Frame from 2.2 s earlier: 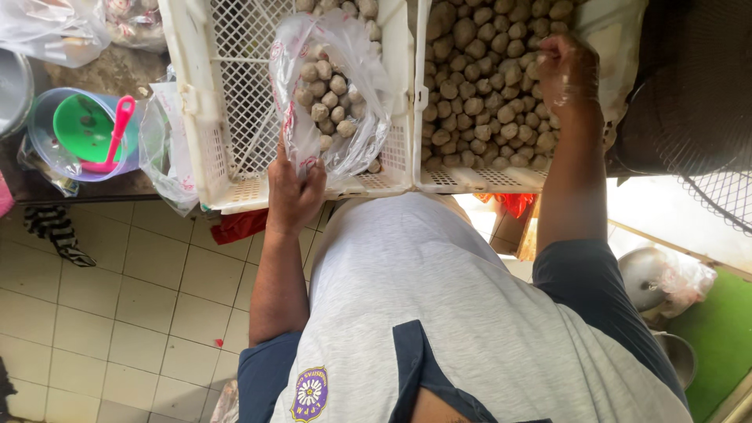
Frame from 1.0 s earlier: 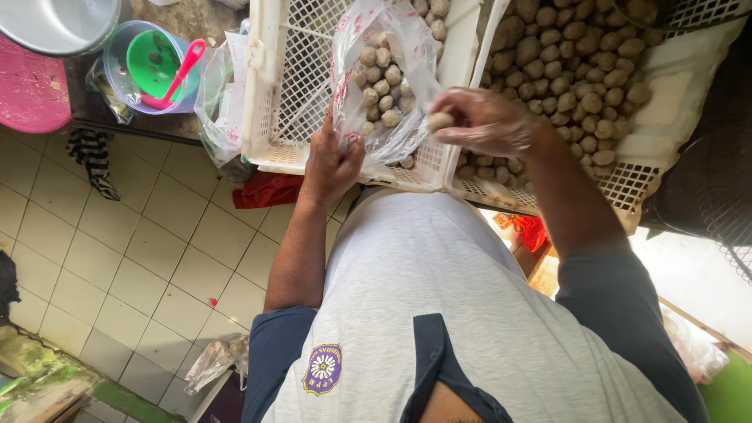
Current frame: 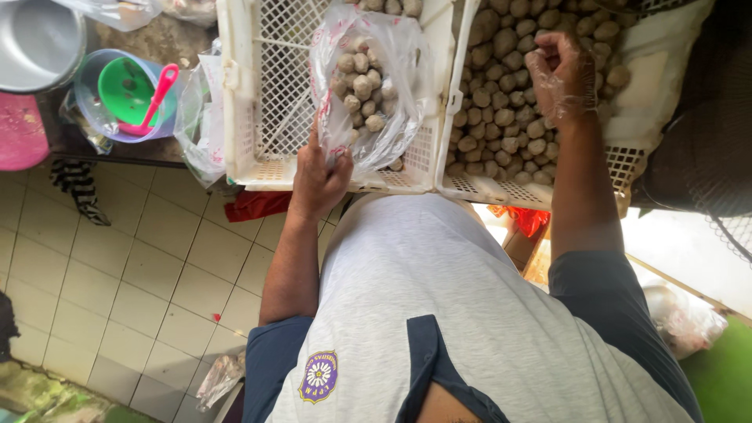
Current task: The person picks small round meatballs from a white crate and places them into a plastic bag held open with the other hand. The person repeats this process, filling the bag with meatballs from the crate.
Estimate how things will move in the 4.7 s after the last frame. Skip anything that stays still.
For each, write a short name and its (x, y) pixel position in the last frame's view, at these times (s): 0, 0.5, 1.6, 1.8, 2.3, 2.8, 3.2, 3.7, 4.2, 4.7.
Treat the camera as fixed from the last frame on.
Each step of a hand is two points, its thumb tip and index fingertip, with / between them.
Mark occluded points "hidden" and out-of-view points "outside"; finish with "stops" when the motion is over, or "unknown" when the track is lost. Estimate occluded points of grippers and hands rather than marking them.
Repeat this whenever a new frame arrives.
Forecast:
clear plastic bag of meatballs: (365, 87) (363, 81) (350, 89) (358, 119) (324, 94) (276, 94) (293, 78) (349, 83) (350, 75) (342, 80)
left hand: (346, 153)/(322, 104) (347, 150)/(323, 100) (296, 129)/(271, 78) (293, 143)/(280, 107) (261, 139)/(264, 133) (288, 151)/(267, 115) (277, 150)/(267, 116) (290, 138)/(297, 117) (294, 104)/(308, 100) (278, 113)/(290, 77)
right hand: (528, 54)/(536, 41) (362, 91)/(346, 80) (427, 38)/(427, 32) (430, 79)/(428, 78) (409, 33)/(400, 9) (311, 107)/(303, 92) (302, 92)/(298, 88) (391, 107)/(390, 84) (383, 88)/(383, 68) (347, 71)/(336, 53)

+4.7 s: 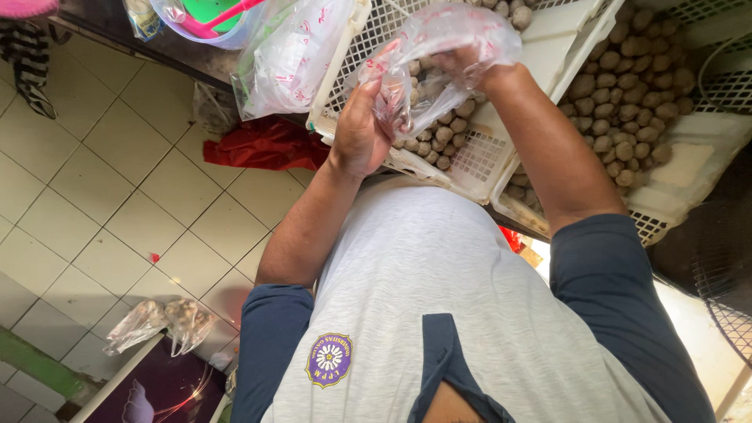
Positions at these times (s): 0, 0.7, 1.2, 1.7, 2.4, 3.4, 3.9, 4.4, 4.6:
clear plastic bag of meatballs: (432, 66) (422, 67) (420, 70) (405, 78) (403, 76) (398, 78) (384, 88) stops
left hand: (375, 77)/(397, 44) (360, 77)/(388, 54) (354, 77)/(387, 64) (346, 112)/(362, 93) (338, 110)/(364, 96) (333, 111)/(361, 107) (312, 111)/(322, 84) (302, 110)/(312, 77) (302, 103)/(312, 68)
right hand: (429, 57)/(424, 35) (420, 57)/(406, 30) (421, 63)/(421, 44) (402, 55)/(394, 29) (400, 67)/(390, 41) (393, 82)/(380, 53) (378, 98)/(365, 68) (375, 110)/(358, 79) (372, 111)/(358, 70)

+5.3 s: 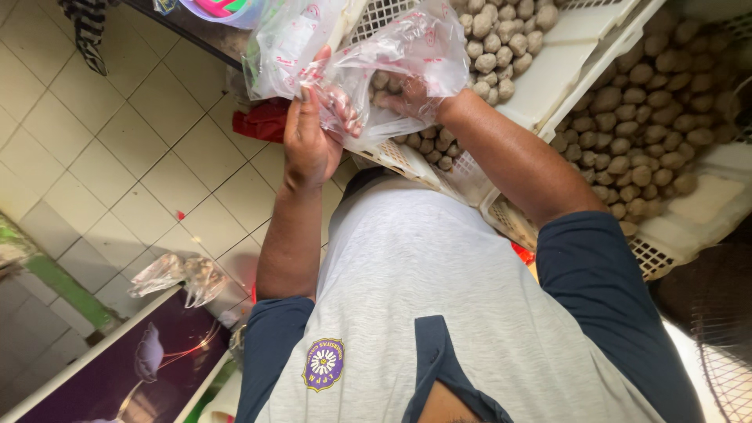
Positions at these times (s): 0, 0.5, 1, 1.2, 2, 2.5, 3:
clear plastic bag of meatballs: (394, 76) (465, 59) (494, 59) (474, 58) (434, 103) (298, 274) (210, 330)
left hand: (303, 87)/(326, 51) (376, 106)/(379, 62) (401, 95)/(401, 60) (414, 119)/(415, 92) (246, 224)/(234, 197) (220, 370)/(211, 348) (185, 388)/(160, 370)
right hand: (385, 104)/(371, 59) (488, 63)/(515, 1) (555, 34)/(567, 34) (563, 63)/(581, 58) (666, 57)/(654, 30) (328, 229)/(328, 228) (176, 319)/(175, 319)

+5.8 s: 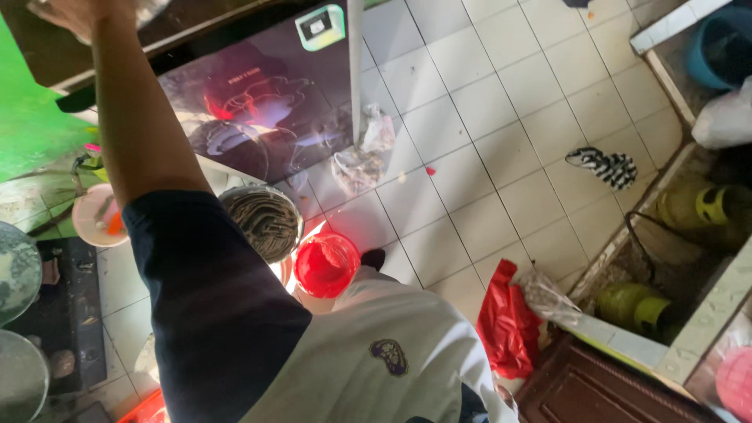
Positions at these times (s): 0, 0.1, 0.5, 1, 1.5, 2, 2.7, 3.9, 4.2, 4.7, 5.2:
right hand: (473, 359)/(486, 353) (468, 378)/(481, 371) outside outside outside outside outside outside outside outside outside

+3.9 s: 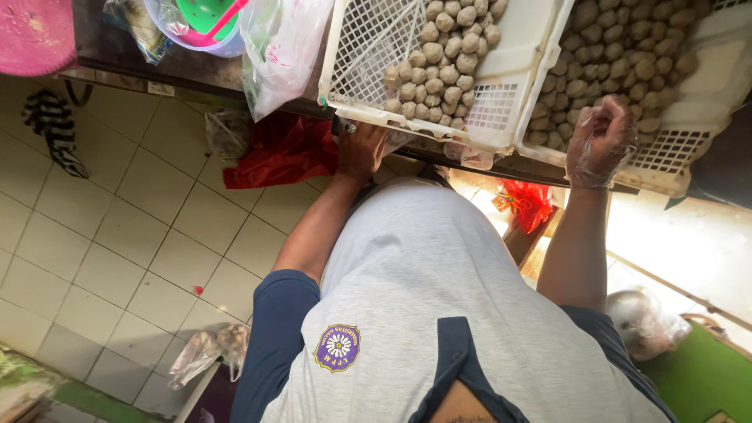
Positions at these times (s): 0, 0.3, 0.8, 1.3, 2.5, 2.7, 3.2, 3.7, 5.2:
empty clear plastic bag with red print: (394, 140) (394, 139) (364, 146) (433, 132) outside (464, 6) (404, 58) (402, 52) (415, 73)
left hand: (390, 135)/(393, 113) (390, 132)/(393, 115) (332, 115)/(334, 112) (445, 69)/(462, 65) (434, 56)/(451, 19) (426, 89)/(447, 51) (450, 111)/(460, 98) (472, 91)/(460, 93) (474, 101)/(481, 103)
right hand: (588, 102)/(605, 94) (590, 106)/(601, 97) (588, 105)/(594, 100) (444, 130)/(456, 72) (558, 51)/(544, 35) (536, 66)/(533, 54) (540, 70)/(575, 36) (473, 97)/(476, 74) (501, 61)/(525, 11)

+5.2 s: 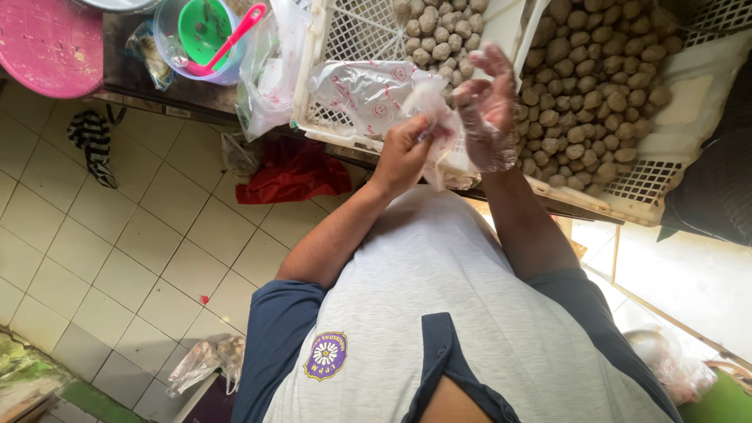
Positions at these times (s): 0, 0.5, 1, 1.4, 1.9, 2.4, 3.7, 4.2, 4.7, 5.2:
empty clear plastic bag with red print: (388, 103) (459, 104) (456, 112) (424, 73) (378, 85) (398, 72) (401, 66) (400, 61) (402, 66) (401, 68)
left hand: (440, 130)/(448, 131) (386, 104)/(376, 134) (404, 87)/(404, 23) (370, 70)/(378, 75) (349, 101)/(340, 70) (383, 79)/(376, 63) (385, 87)/(376, 64) (392, 90)/(387, 62) (393, 98)/(393, 70) (390, 99)/(390, 69)
right hand: (456, 94)/(481, 51) (562, 68)/(539, 82) (523, 91)/(511, 89) (467, 69)/(483, 48) (385, 87)/(403, 57) (398, 138)/(401, 106) (552, 150)/(562, 144) (586, 131)/(590, 133) (619, 140)/(620, 143) (618, 146)/(619, 143)

